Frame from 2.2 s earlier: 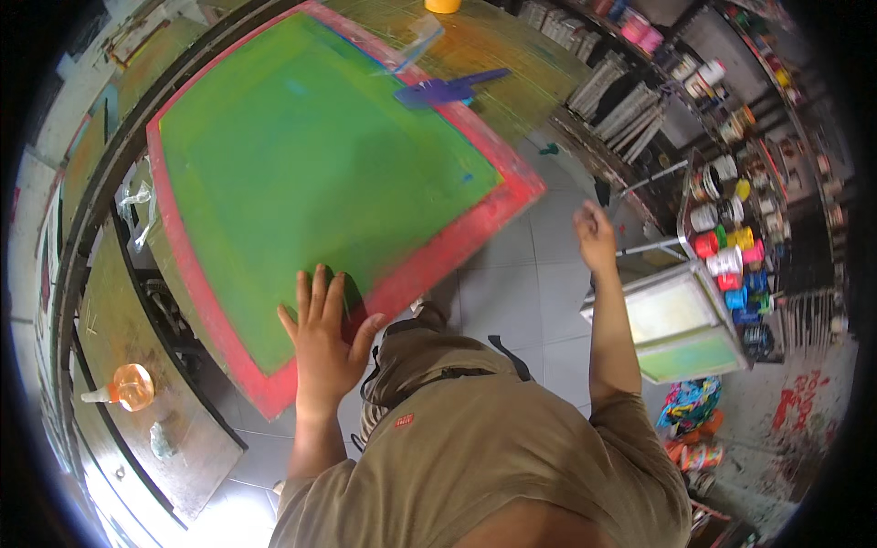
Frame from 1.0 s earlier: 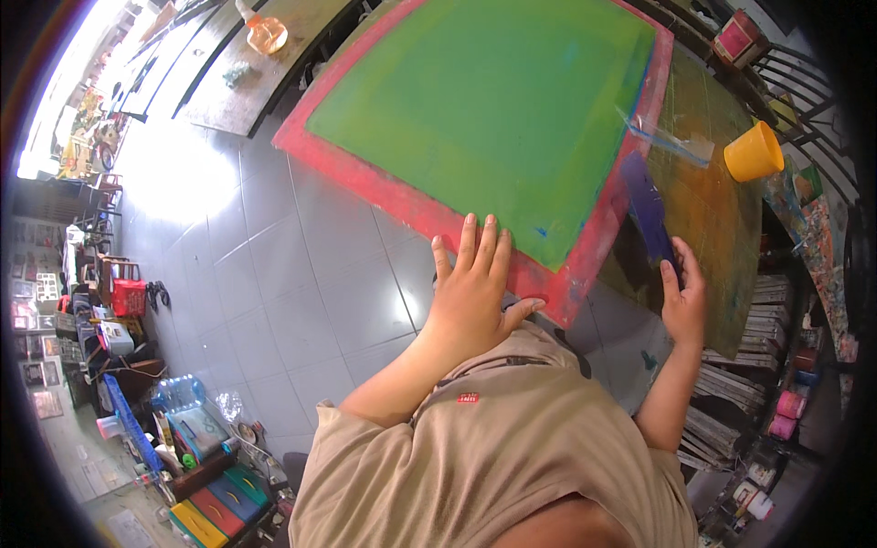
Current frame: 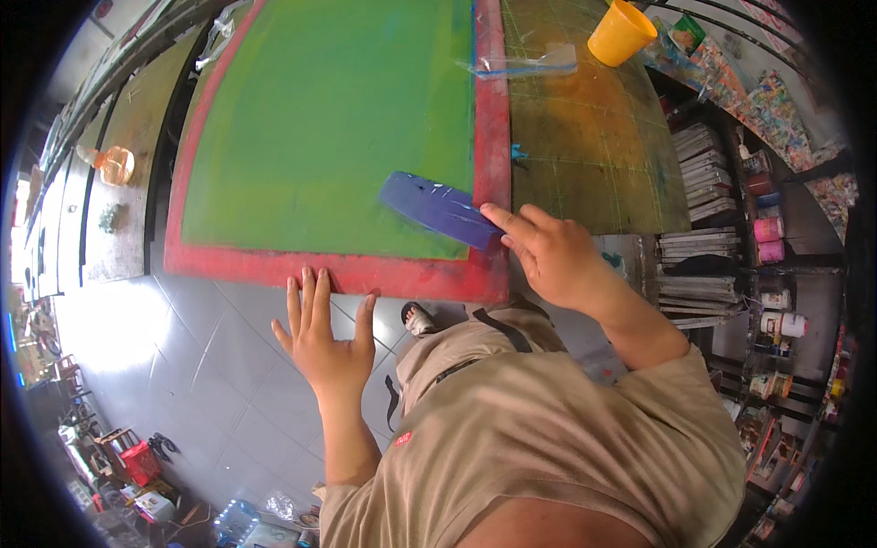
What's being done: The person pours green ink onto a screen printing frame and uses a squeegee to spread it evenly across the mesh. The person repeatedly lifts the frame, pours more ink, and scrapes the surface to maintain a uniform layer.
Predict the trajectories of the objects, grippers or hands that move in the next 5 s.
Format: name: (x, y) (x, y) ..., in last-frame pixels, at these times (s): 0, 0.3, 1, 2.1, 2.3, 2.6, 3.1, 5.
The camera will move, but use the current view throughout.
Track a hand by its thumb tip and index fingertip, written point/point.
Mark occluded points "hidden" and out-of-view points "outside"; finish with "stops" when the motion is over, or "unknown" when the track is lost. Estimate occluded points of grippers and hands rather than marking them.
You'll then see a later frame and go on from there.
purple plastic spatula: (459, 219) (505, 140) (534, 113) (532, 98) (531, 98) (529, 113) (532, 79) (526, 86)
clear tape strip with blue ink streak: (521, 63) (521, 63) (521, 63) (506, 32) (498, 12) outside (452, 12) (490, 20)
left hand: (367, 302)/(323, 271) (335, 288)/(309, 279) (442, 57)/(421, 39) (461, 30)/(464, 27) (440, 21)/(443, 20) (463, 18)/(459, 16) (453, 3)/outside outside
right hand: (510, 243)/(486, 207) (530, 169)/(512, 139) (553, 141)/(531, 115) (565, 145)/(534, 115) (560, 145)/(533, 116) (559, 151)/(528, 123) (559, 116)/(532, 93) (557, 116)/(528, 90)

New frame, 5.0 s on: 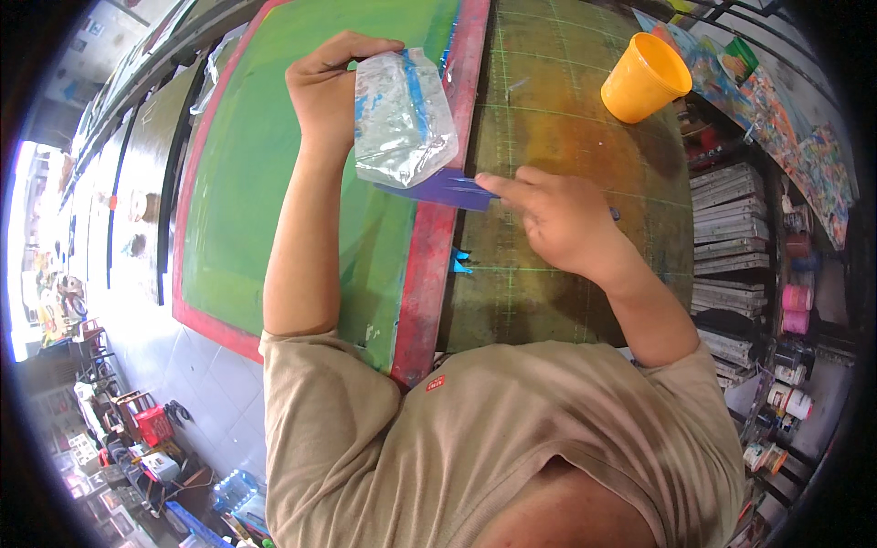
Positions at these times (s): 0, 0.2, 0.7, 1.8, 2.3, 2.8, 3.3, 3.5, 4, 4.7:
purple plastic spatula: (459, 190) (480, 163) (472, 154) (445, 189) (464, 162) (472, 157) (505, 159) (500, 159) (481, 166) (522, 193)
clear tape strip with blue ink streak: (406, 110) (405, 97) (410, 94) (398, 98) (392, 94) (388, 83) (385, 90) (386, 89) (390, 75) (386, 78)
left hand: (393, 64)/(395, 45) (391, 57)/(394, 39) (392, 55)/(395, 36) (374, 46)/(375, 30) (379, 43)/(382, 26) (370, 46)/(375, 25) stops
right hand: (526, 201)/(488, 171) (548, 184)/(511, 156) (538, 166)/(495, 142) (509, 220)/(472, 178) (514, 181)/(484, 156) (529, 166)/(500, 144) (566, 176)/(538, 154) (561, 180)/(532, 156) (544, 177)/(515, 154) (560, 197)/(554, 172)

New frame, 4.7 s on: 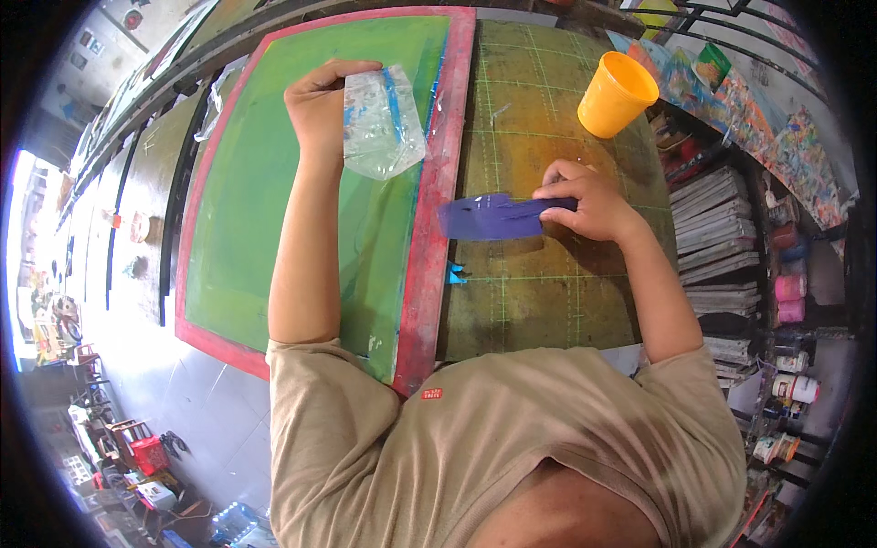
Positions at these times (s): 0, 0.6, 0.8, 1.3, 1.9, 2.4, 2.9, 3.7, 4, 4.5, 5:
purple plastic spatula: (510, 218) (480, 225) stops
clear tape strip with blue ink streak: (384, 116) (378, 118) (380, 137) (367, 154) (361, 150) (364, 142) (362, 139) (361, 128) (360, 121) (352, 122) (352, 112)
left hand: (368, 84)/(373, 65) (369, 83)/(373, 67) (377, 89)/(378, 70) (176, 223)/(150, 232) (171, 290)/(163, 326) (176, 288)/(168, 323) (177, 286)/(169, 322) unknown
right hand: (545, 220)/(538, 197) (383, 146)/(403, 126) (384, 129)/(408, 129) (391, 120)/(389, 123) (394, 110)/(403, 122) (406, 102)/(395, 104) (409, 95)/(401, 106) (416, 87)/(415, 108) (415, 79)/(413, 98) (417, 65)/(412, 86) (424, 58)/(417, 75)

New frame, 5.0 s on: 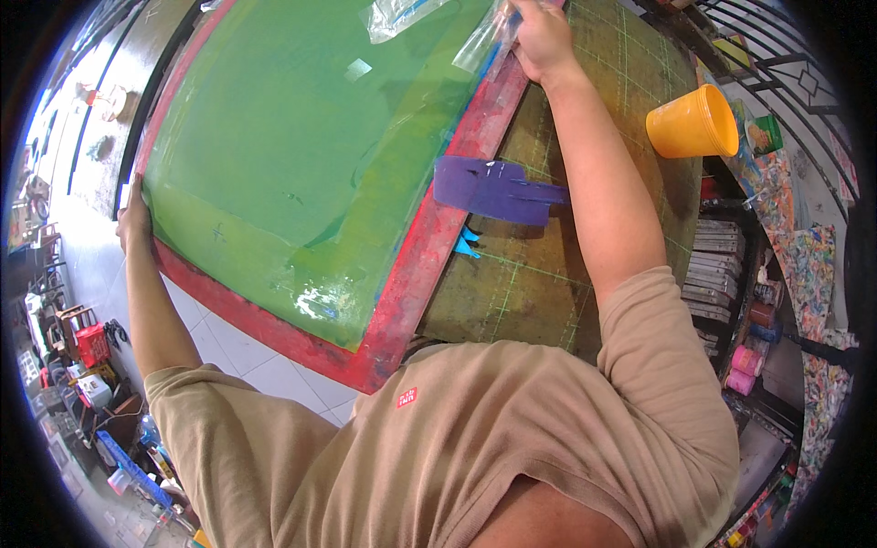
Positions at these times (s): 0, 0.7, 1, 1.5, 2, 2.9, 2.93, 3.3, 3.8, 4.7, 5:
purple plastic spatula: (506, 192) (506, 192) (506, 192) (506, 192) (506, 192) (506, 192) (506, 192) (506, 192) (512, 191) (547, 134) (552, 132)
clear tape strip with blue ink streak: (411, 11) (487, 35) (491, 34) outside (482, 58) (528, 57) stops
right hand: outside/(493, 3) outside outside outside (528, 6)/(515, 7) (722, 75)/(675, 55) (717, 78)/(682, 74) (672, 106)/(650, 147) (564, 205)/(581, 165) (591, 180)/(605, 164) (596, 180)/(609, 165)

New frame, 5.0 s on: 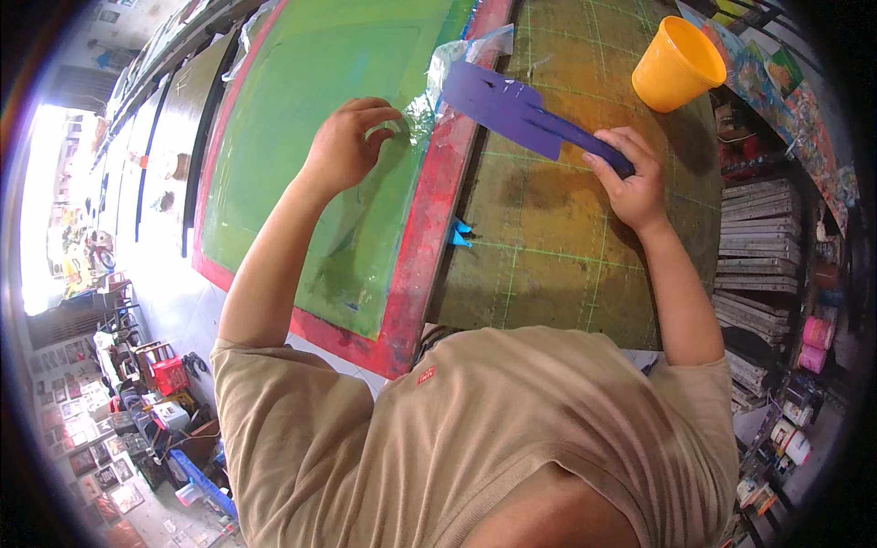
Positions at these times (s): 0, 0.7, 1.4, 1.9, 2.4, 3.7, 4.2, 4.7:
purple plastic spatula: (532, 119) (533, 119) (491, 164) (424, 243) (467, 136) (465, 106) (481, 134) (391, 235)
clear tape strip with blue ink streak: (459, 58) (459, 58) (474, 9) (454, 0) outside outside outside outside
left hand: (387, 132)/(398, 117) (383, 114)/(394, 105) outside unknown
right hand: (589, 154)/(597, 136) (589, 156)/(597, 135) (566, 201)/(550, 171) (526, 266)/(482, 242) (558, 174)/(523, 143) (550, 146)/(515, 112) (552, 159)/(536, 134) (467, 220)/(470, 198)

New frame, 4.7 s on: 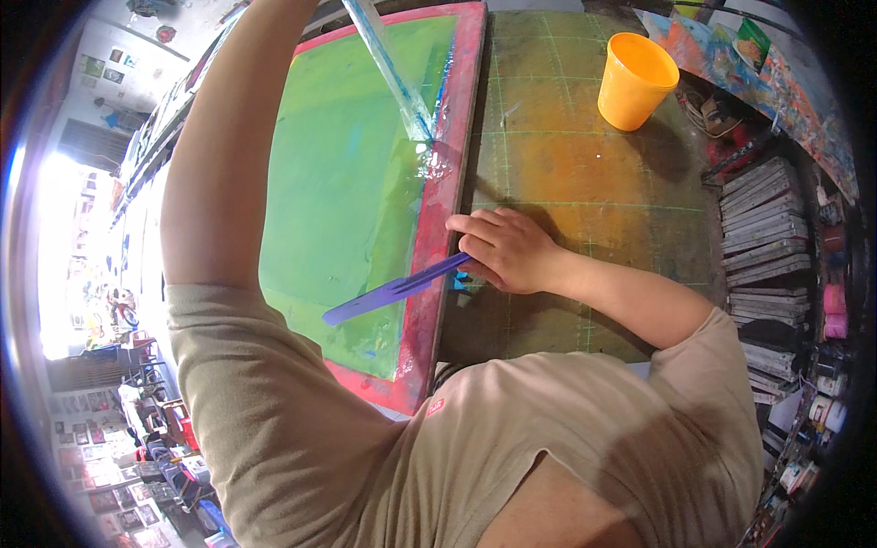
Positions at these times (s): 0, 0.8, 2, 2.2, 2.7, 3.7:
purple plastic spatula: (400, 288) (386, 282) stops
clear tape strip with blue ink streak: (389, 68) (378, 70) (376, 64) (376, 62) (371, 54) (369, 46)

